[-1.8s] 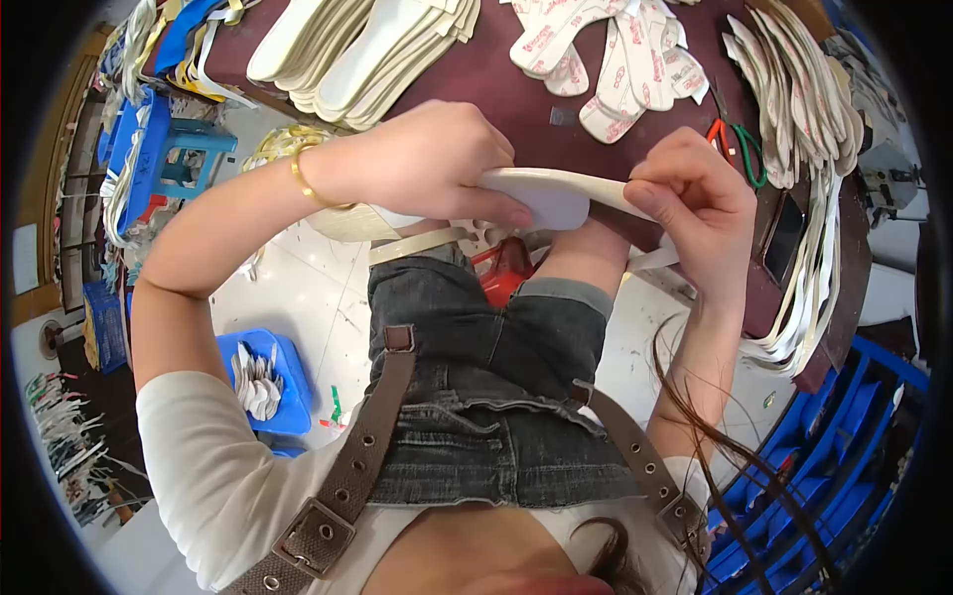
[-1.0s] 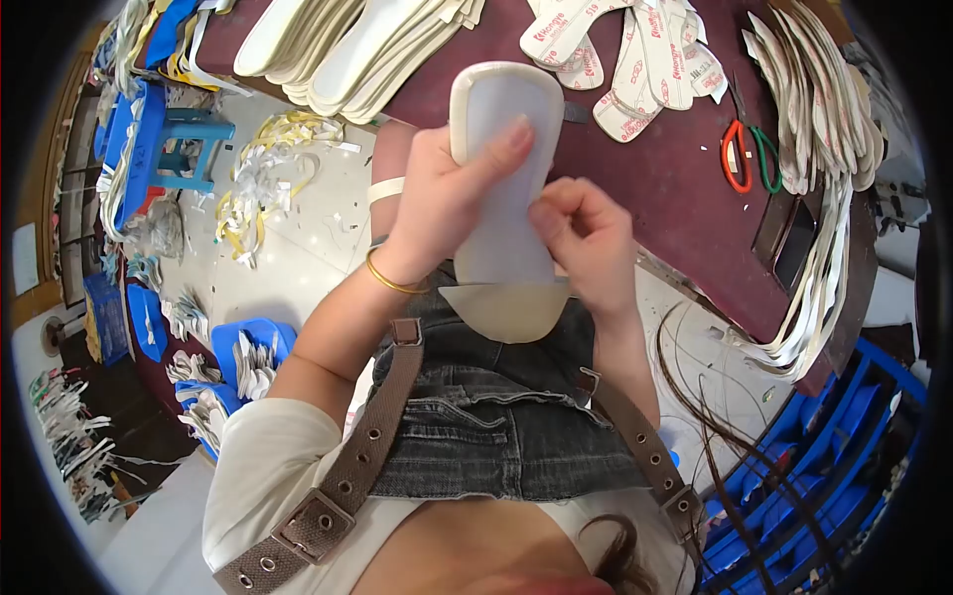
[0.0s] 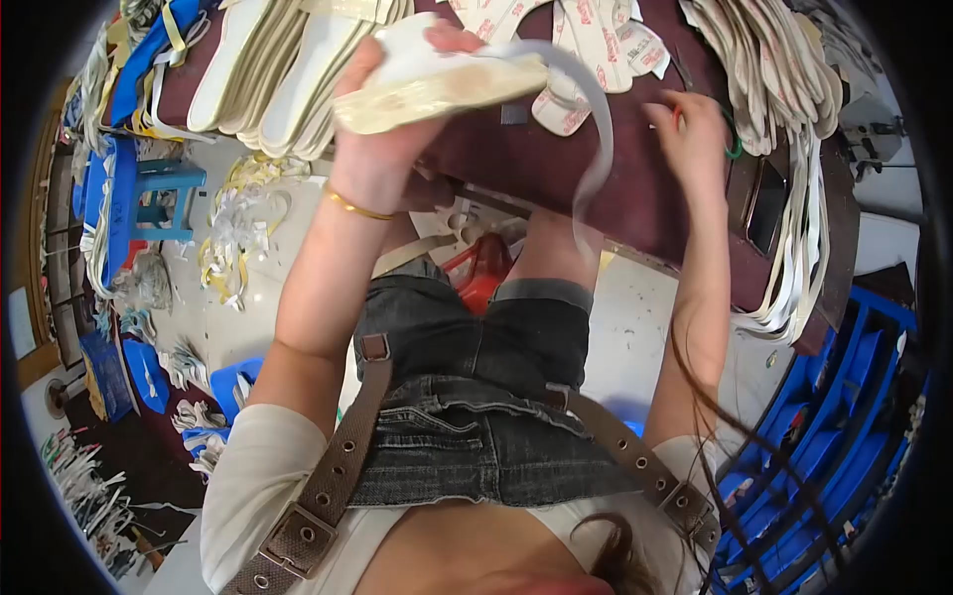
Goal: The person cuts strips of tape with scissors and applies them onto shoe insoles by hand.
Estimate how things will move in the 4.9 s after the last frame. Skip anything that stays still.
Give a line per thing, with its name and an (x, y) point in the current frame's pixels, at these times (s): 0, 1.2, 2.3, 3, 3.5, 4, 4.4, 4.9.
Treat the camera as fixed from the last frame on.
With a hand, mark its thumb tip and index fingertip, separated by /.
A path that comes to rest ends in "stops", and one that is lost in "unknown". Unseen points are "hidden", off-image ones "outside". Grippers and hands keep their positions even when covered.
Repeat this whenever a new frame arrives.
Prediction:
scissors with red and green handles: (697, 101) (665, 146) (702, 136) stops
white insole with cream toe cap: (432, 74) (443, 103) (483, 241) (561, 150) (539, 168) (308, 63) stops
cream tape strip: (599, 134) (512, 29) (479, 67) (479, 67) (479, 67) (442, 52) (483, 207) (516, 163)
left hand: (367, 37)/(446, 35) (369, 54)/(426, 42) (411, 96)/(515, 133) (488, 206)/(519, 224) (468, 203)/(522, 197) (434, 65)/(434, 17) (416, 216)/(427, 190) (529, 9)/outside
right hand: (661, 107)/(670, 93) (635, 141)/(663, 108) (498, 289)/(501, 320) (586, 154)/(545, 178) (573, 146)/(538, 136) (467, 56)/(480, 39) (567, 210)/(570, 201) (518, 107)/(521, 88)

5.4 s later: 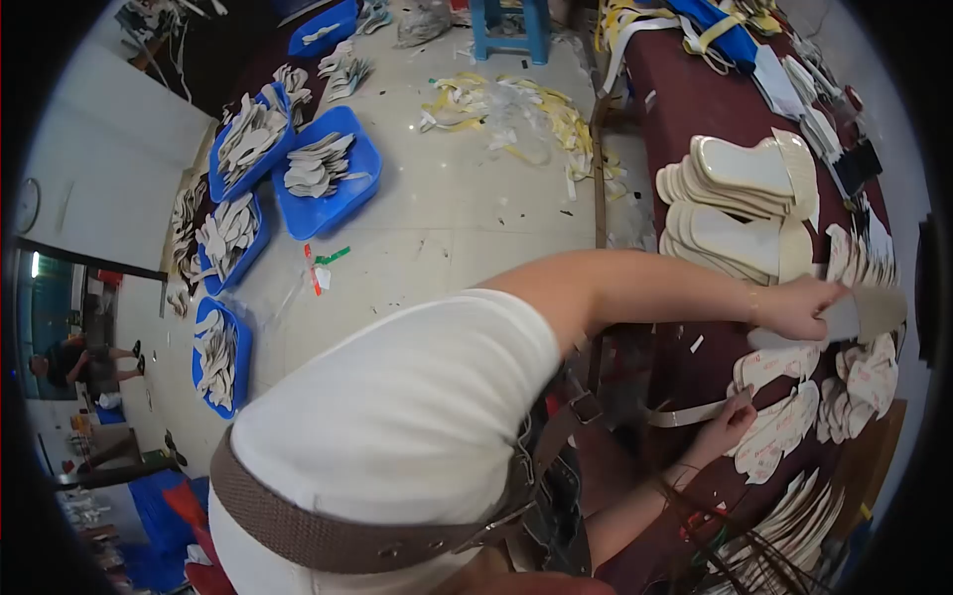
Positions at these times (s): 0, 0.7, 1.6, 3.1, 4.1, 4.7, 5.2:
white insole with cream toe cap: (841, 317) (715, 431) (691, 390) (758, 303) (803, 392) (777, 362) (777, 362)
cream tape strip: (688, 414) (655, 477) (649, 466) (729, 458) hidden hidden hidden
long cream tape strip: (684, 367) (684, 367) (684, 367) (684, 367) (684, 367) (623, 313) (655, 319)
left hand: (821, 338)/(840, 299) (687, 439)/(714, 414) (711, 393)/(716, 383) (775, 309)/(781, 335) (786, 413)/(807, 385) (589, 291)/(616, 289) (598, 283)/(599, 278)
right hand: (741, 394)/(739, 395) (719, 457)/(721, 441) (703, 424)/(704, 416) (688, 461)/(668, 458) outside (647, 463)/(681, 432) (672, 367)/(672, 372)

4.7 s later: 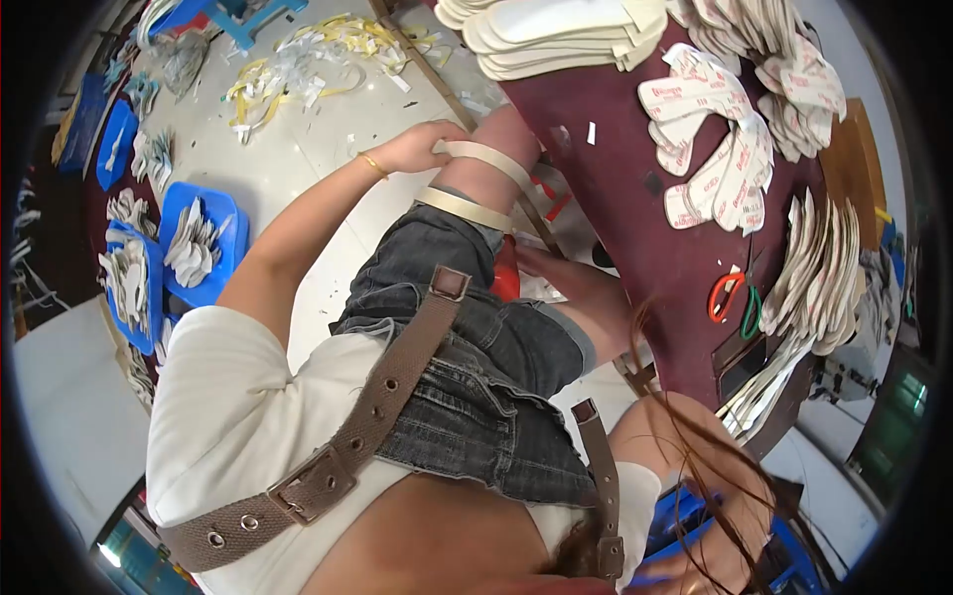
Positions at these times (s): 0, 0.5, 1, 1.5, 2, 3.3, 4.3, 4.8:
scissors with red and green handles: (740, 292) (740, 292) (740, 292) (740, 292) (740, 292) (740, 292) (584, 312) (749, 312)
long cream tape strip: (485, 156) (509, 148) (505, 167) (515, 192) (613, 306) (592, 235) (592, 242) (657, 264)
left hand: (448, 159)/(473, 138) (438, 149)/(439, 143) (477, 184)/(492, 176) (467, 180)/(502, 157) (475, 177)/(505, 147) outside (598, 249)/(591, 244) (695, 252)/(684, 245)
right hand: (601, 298)/(619, 240) (573, 173)/(579, 178) (480, 198)/(491, 200) (511, 212)/(511, 217) (784, 435)/(781, 434) (618, 439)/(602, 445) (567, 330)/(576, 281) (669, 260)/(687, 237)

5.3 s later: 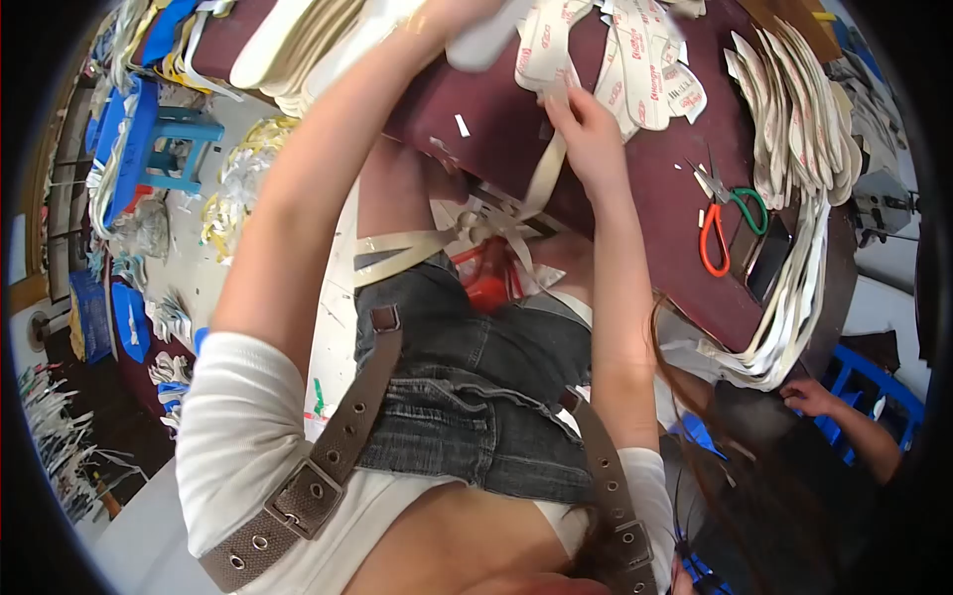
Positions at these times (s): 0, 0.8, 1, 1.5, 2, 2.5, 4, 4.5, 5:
scissors with red and green handles: (727, 213) (727, 213) (727, 213) (727, 213) (727, 213) (727, 213) (727, 213) (727, 213) (566, 288)
white insole with cream toe cap: (488, 33) (470, 201) (477, 197) (483, 194) (489, 136) (514, 213) (519, 201) (447, 174) (466, 185)
long cream tape strip: (542, 178) (520, 291) (523, 277) (532, 228) (527, 246) (612, 305) (574, 255) (576, 210) (591, 213)
left hand: outside (481, 176)/(487, 174) (490, 195)/(490, 180) (491, 168)/(498, 164) (509, 152)/(523, 152) (554, 281)/(556, 222) (456, 142)/(582, 175) (429, 96)/(479, 110) (461, 135)/(506, 127)
right hand: (552, 101)/(549, 102) (542, 199)/(528, 195) (531, 204)/(523, 200) (507, 222)/(506, 222) (524, 173)/(526, 192) (613, 232)/(618, 230) (576, 256)/(569, 259) (730, 241)/(742, 222) (569, 352)/(525, 253)

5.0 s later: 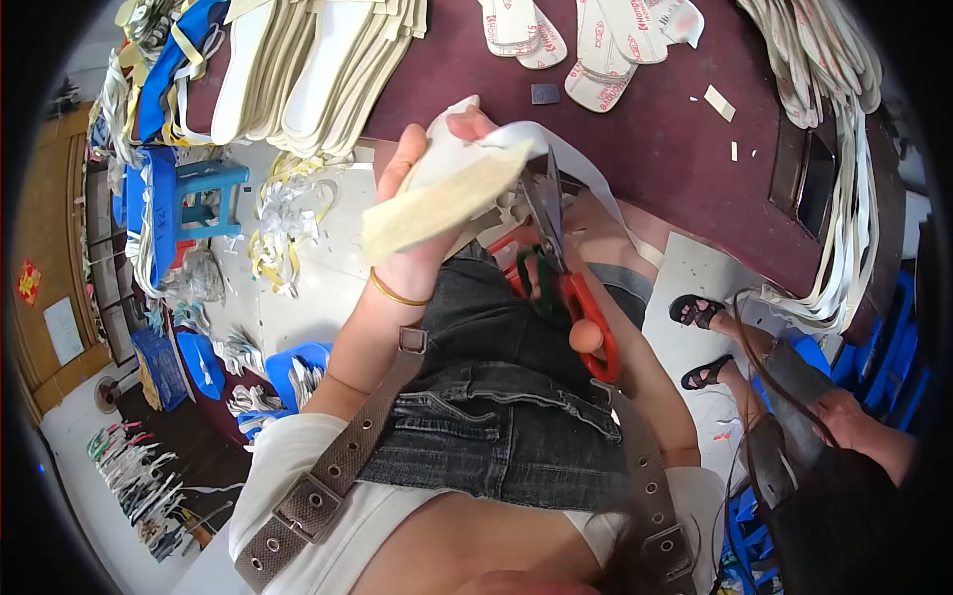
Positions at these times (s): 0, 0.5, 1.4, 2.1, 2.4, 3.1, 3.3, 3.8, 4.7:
scissors with red and green handles: (558, 275) (546, 268) (665, 167) (758, 146) stops
white insole with cream toe cap: (447, 178) (452, 212) (437, 222) (445, 179) (493, 185) (530, 231) (537, 222) (594, 100) (233, 109)
long cream tape strip: (588, 176) (573, 201) (394, 257) (394, 257) (394, 257) (394, 257) (394, 257) (394, 257) (589, 245)
left hand: (421, 130)/(469, 107) (420, 134)/(463, 139) (368, 141)/(421, 126) (476, 172)/(486, 135) (510, 167)/(528, 140) (532, 118)/(566, 144) (555, 113)/(546, 71) (520, 161)/(558, 170) (337, 77)/(307, 38)
right hand: (577, 346)/(530, 234) (514, 315)/(516, 248) (634, 153)/(661, 119) (552, 220)/(561, 219) (549, 260)/(562, 255) (540, 168)/(556, 111) (537, 241)/(528, 210) (539, 204)/(543, 174) (630, 247)/(640, 237)

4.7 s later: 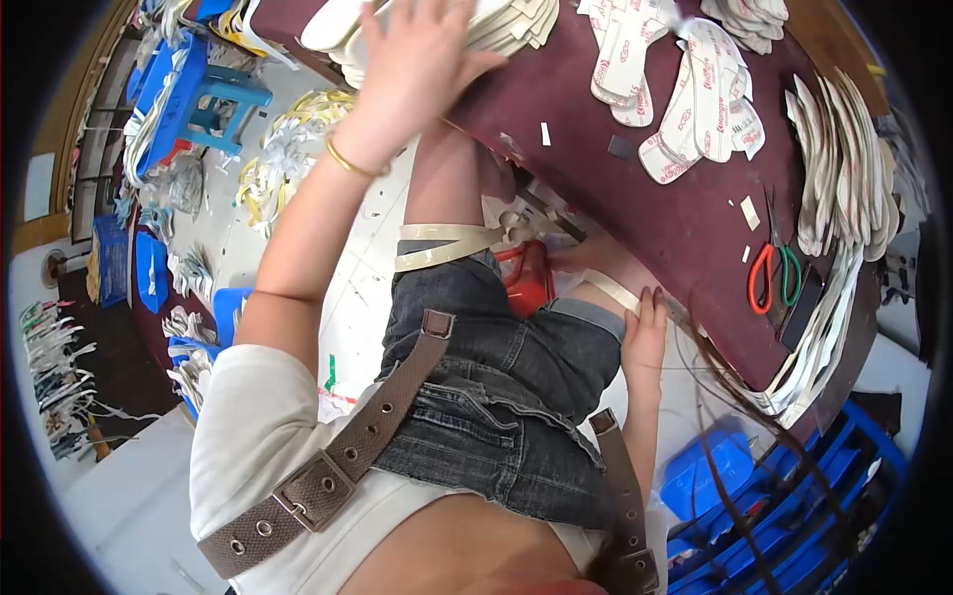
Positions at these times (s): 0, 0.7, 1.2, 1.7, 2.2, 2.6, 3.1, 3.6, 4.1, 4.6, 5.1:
scissors with red and green handles: (774, 262) (774, 255) (604, 323) (743, 242) stops
white insole with cream toe cap: (357, 18) (407, 28) stops
white insole with cream toe cap: (622, 52) (622, 52) (622, 52) (622, 52) (624, 63) (652, 130) (626, 154) (573, 181) (619, 172) (604, 147) (578, 244)
long cream tape strip: (614, 290) (576, 274) (584, 246) (644, 250) (598, 244) (609, 294) (653, 291) (594, 280) (627, 292) (616, 251) (707, 274)
left hand: (485, 47)/outside (535, 162)/(552, 173) (561, 246)/(560, 265) (613, 255)/(611, 265) (643, 59)/(615, 38) (646, 108)/(665, 120) (612, 180)/(605, 156) (590, 172)/(594, 147) (636, 180)/(633, 171) (614, 127)/(622, 137) (594, 256)/(583, 224)
right hand: (635, 303)/(646, 297) (778, 269)/(785, 260) (580, 338)/(578, 295) (671, 245)/(686, 214) (607, 117)/(617, 110) (689, 157)/(684, 138) (688, 190)/(665, 175) (621, 186)/(620, 179) (659, 147)/(641, 176) (610, 229)/(609, 233) (691, 256)/(700, 244)

